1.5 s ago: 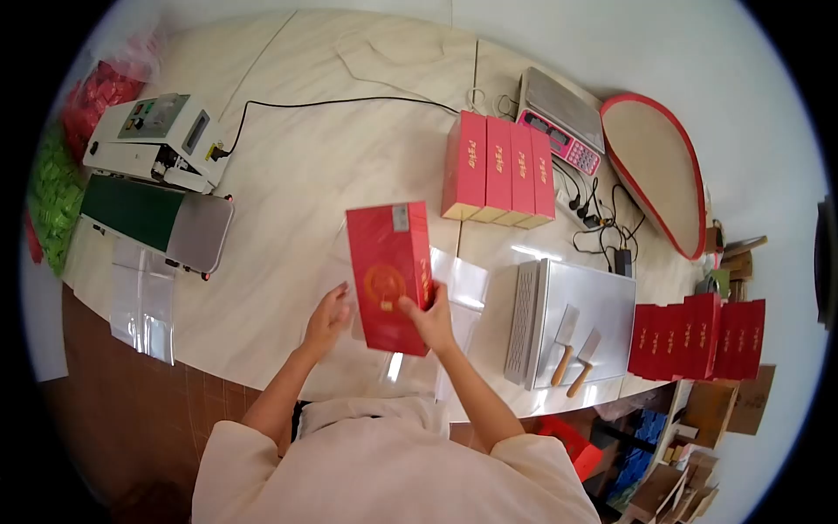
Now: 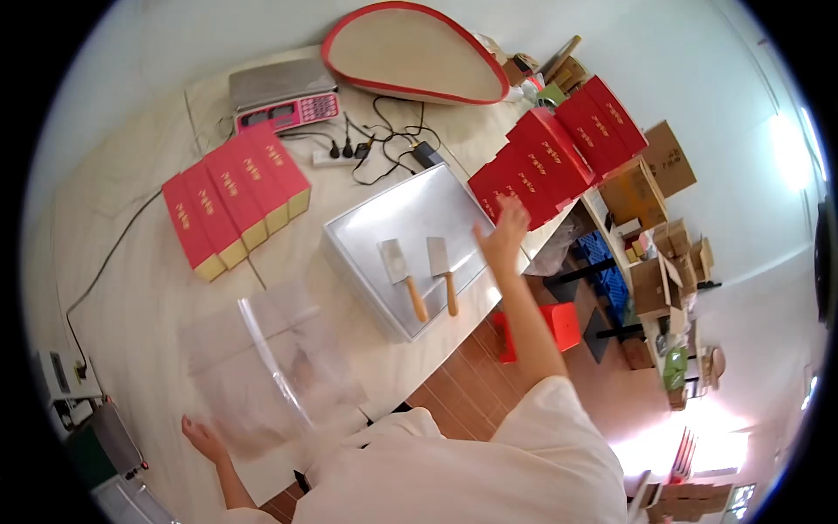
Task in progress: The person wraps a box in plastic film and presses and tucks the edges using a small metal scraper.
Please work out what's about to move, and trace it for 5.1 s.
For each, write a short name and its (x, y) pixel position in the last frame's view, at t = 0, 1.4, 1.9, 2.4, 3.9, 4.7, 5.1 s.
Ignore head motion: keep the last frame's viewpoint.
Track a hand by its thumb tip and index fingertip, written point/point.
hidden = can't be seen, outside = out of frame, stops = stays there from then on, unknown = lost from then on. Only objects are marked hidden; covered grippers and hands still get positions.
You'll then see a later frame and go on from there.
red box with gold lettering: (492, 191) (405, 339) (301, 400) (276, 384) (277, 372) stops
clear plastic film sheet: (262, 369) (262, 369) (262, 369) (262, 369) (270, 389) stops
left hand: (195, 423)/(184, 415) (455, 340)/(440, 317) (262, 421)/(273, 398) (229, 416)/(205, 406) (193, 359)/(189, 360) (200, 352)/(183, 334) (258, 519)/(236, 504)
right hand: (477, 223)/(499, 197) (455, 342)/(458, 350) (328, 435)/(314, 384) (266, 412)/(274, 371) (268, 401)/(266, 363) (266, 398)/(266, 362) (266, 397)/(257, 366)

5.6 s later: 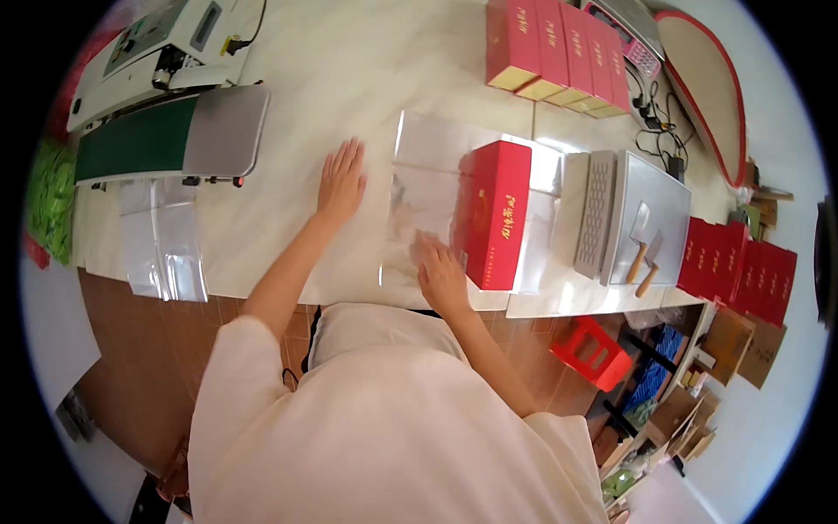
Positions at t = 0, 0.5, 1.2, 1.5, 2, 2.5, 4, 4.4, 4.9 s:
left hand: (363, 176)/(361, 144) (355, 172)/(336, 146) (261, 332)/(255, 328) (278, 293)/(275, 288) (384, 250)/(389, 254) (416, 267)/(418, 268) (412, 260)/(403, 268) (417, 263)/(402, 275) (392, 259)/(389, 272)
right hand: (424, 266)/(428, 234) (425, 291)/(427, 272) (388, 281)/(391, 243) (385, 274)/(390, 243) (419, 255)/(418, 248) (425, 272)/(423, 262) (441, 285)/(454, 259) (433, 276)/(437, 263) (480, 291)/(485, 301)

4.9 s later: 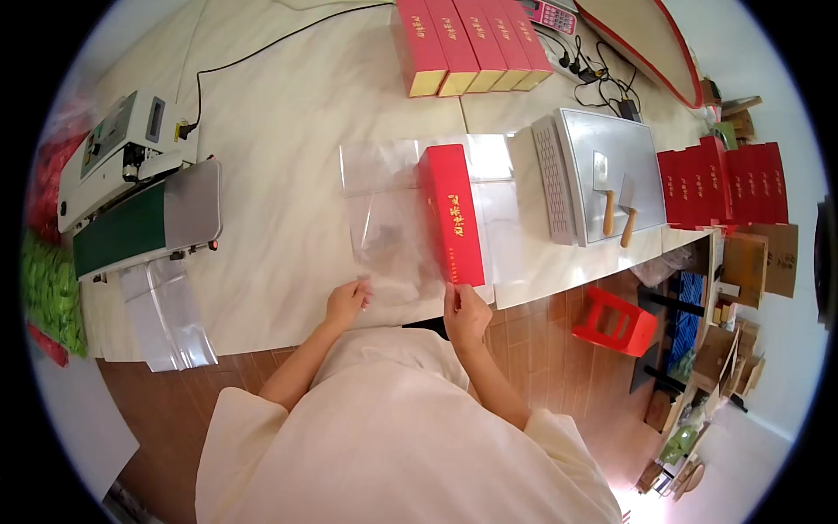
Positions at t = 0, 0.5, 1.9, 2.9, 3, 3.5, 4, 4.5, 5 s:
red box with gold lettering: (452, 214) (452, 214) (452, 217) (454, 212) (464, 213) (582, 146) (447, 231) (458, 244) (460, 244)
clear plastic film sheet: (409, 238) (420, 237) (451, 229) (453, 209) (464, 210) (585, 143) (443, 233) (448, 239) (447, 218)
left hand: (366, 282)/(368, 296) (391, 239)/(378, 222) (445, 210)/(433, 190) (422, 203)/(428, 210) (419, 202)/(430, 211) (402, 205)/(421, 210) (337, 232)/(364, 226) (357, 231)/(357, 233) (375, 157)/(372, 162)
right hand: (448, 287)/(455, 295) (467, 288)/(464, 300) (453, 305)/(442, 305) (445, 235)/(459, 198) (459, 235)/(478, 198) (593, 182)/(623, 138) (472, 241)/(439, 234) (480, 255)/(450, 247) (482, 258)/(454, 247)

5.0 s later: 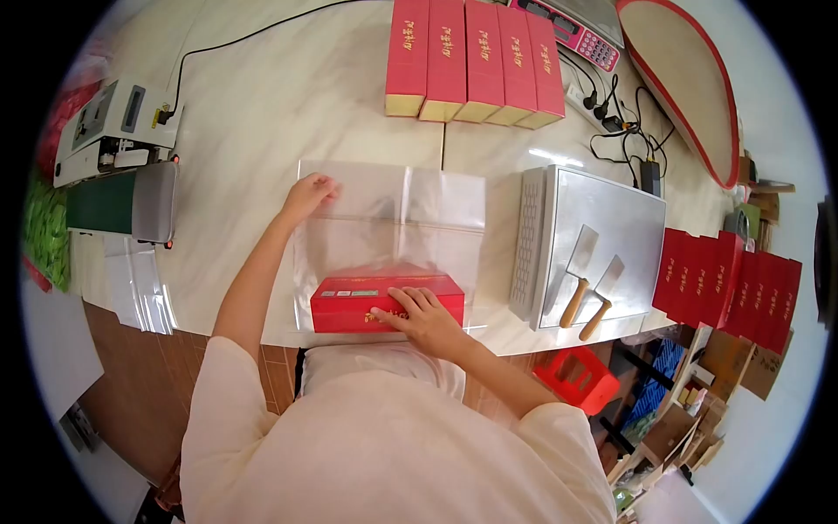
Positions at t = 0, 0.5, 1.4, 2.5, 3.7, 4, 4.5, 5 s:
red box with gold lettering: (388, 303) (388, 302) (375, 279) hidden (374, 276) stops
clear plastic film sheet: (385, 269) (388, 275) (376, 282) hidden (379, 281) stops
left hand: (333, 180)/(332, 182) (380, 226)/(379, 224) (355, 276)/(367, 256) (258, 283)/(258, 283) (357, 299)/(368, 274) stops
right hand: (407, 322)/(375, 309) (402, 322)/(375, 306) (396, 303)/(375, 285) unknown

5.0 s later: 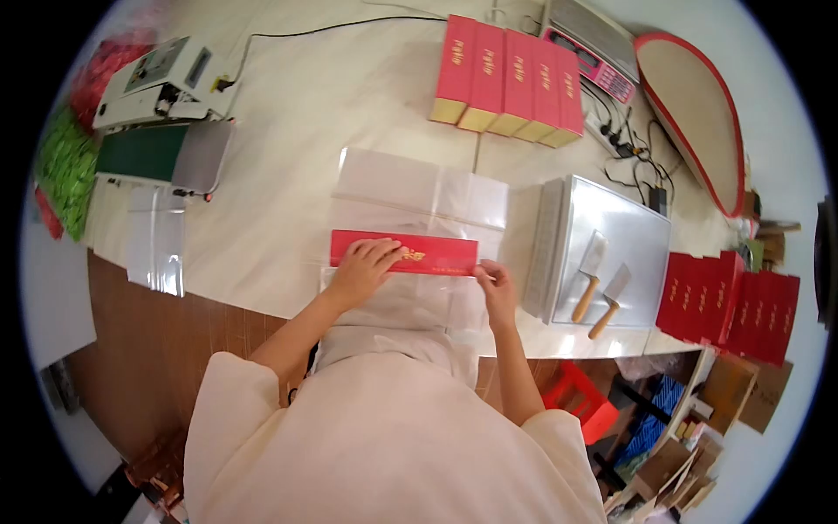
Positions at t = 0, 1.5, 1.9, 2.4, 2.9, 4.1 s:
left hand: (390, 275)/(403, 250) (387, 266)/(379, 262) (386, 263)/(380, 258) (343, 268)/(336, 259) (339, 262)/(333, 257) (345, 253)/(336, 251)
right hand: (478, 269)/(478, 267) (464, 268)/(469, 264) (414, 268)/(420, 258) (409, 261)/(413, 255) (409, 259)/(412, 253) (459, 264)/(466, 262)

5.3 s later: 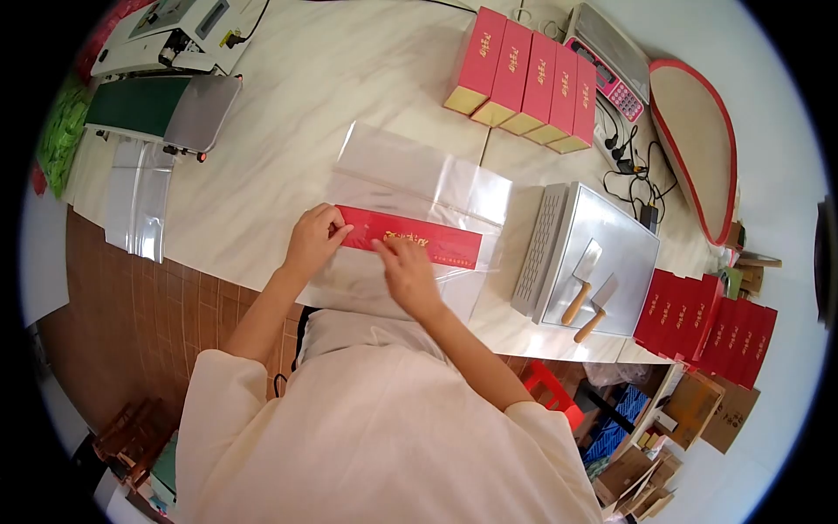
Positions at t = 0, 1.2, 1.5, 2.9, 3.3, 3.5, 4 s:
metal scraper with wooden handle: (583, 280) (582, 276) (579, 278) (450, 217) (410, 271) (426, 276) (460, 277)
left hand: (350, 227)/(337, 228) (362, 223)/(359, 210) stops
right hand: (391, 263)/(382, 240) (572, 276)/(584, 270) (576, 286)/(579, 294) (463, 232)/(468, 231) (410, 290)/(419, 289) (426, 292)/(434, 296) (460, 291)/(466, 300)

